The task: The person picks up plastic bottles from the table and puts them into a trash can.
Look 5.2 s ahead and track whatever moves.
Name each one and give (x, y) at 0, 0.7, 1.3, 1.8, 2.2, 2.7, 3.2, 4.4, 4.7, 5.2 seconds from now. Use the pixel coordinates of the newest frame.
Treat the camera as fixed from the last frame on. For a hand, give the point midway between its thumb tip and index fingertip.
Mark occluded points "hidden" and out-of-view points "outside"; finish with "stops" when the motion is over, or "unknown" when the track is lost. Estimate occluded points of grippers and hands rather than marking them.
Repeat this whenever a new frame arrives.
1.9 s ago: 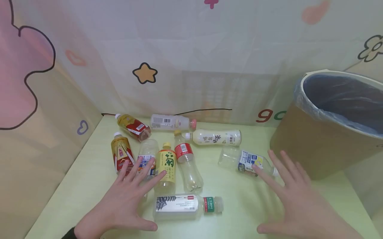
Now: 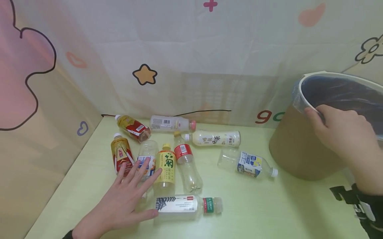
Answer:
tan trash can with blue liner: (326, 125) (323, 126) (317, 134) (312, 139) (309, 140) (296, 139) (287, 137) (286, 139) stops
red and gold label bottle: (122, 154) (122, 154) (122, 154) (122, 154) (122, 154) (125, 156) (120, 153) (114, 140) (138, 110) (205, 78)
right hand: (306, 116) (303, 123) (292, 141) (287, 149) (282, 156) (278, 162) (286, 165) (284, 164) stops

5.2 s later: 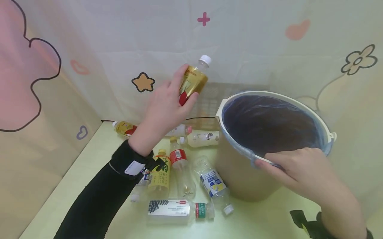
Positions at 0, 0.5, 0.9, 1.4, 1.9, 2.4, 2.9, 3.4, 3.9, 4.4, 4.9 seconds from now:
tan trash can with blue liner: (269, 142) (263, 141) (260, 143) stops
red and gold label bottle: (191, 84) (246, 78) (259, 103) (259, 115) (257, 126) hidden hidden hidden hidden hidden hidden
left hand: (196, 83) (245, 79) (259, 100) (258, 114) (259, 126) (259, 126) (259, 124) (255, 118) (241, 116) (183, 111) (155, 118)
right hand: (268, 167) (258, 165) stops

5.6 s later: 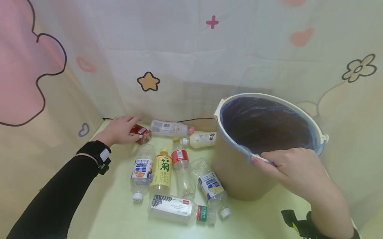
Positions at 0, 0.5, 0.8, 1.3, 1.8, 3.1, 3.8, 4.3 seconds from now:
red and gold label bottle: (134, 131) (137, 131) (138, 131) (137, 132) (134, 134) (128, 139) (134, 128) (169, 95)
left hand: (148, 128) (147, 130) (147, 130) (145, 131) (140, 135) (133, 139) (137, 126) (160, 97)

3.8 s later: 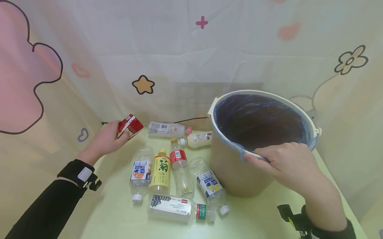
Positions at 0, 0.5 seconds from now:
red and gold label bottle: (126, 129) (149, 96)
left hand: (134, 128) (155, 98)

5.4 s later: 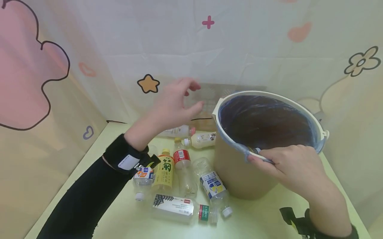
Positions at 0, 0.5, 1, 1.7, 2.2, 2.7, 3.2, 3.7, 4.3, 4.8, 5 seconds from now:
clear bottle with blue and orange label: (144, 174) (144, 174) (144, 174) (147, 171) (144, 170) (139, 168) (136, 163) (134, 161) (133, 160) (132, 157) (131, 153)
left hand: (204, 99) (165, 125) (153, 150) (154, 155) (151, 156) (148, 157) (146, 154) (141, 151) (142, 150) (140, 147) (138, 143)

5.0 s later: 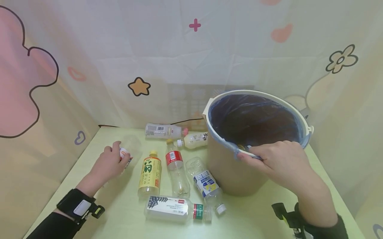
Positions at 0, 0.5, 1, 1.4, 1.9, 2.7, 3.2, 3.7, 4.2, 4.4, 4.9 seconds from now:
clear bottle with blue and orange label: (123, 155) (119, 139) (136, 118) (158, 105) (193, 89) (250, 94) (258, 108) (255, 130) (253, 132) (253, 132) hidden
left hand: (131, 146) (127, 129) (142, 110) (165, 97) (199, 85) (254, 91) (262, 107) (257, 129) (255, 132) (255, 132) (257, 128)

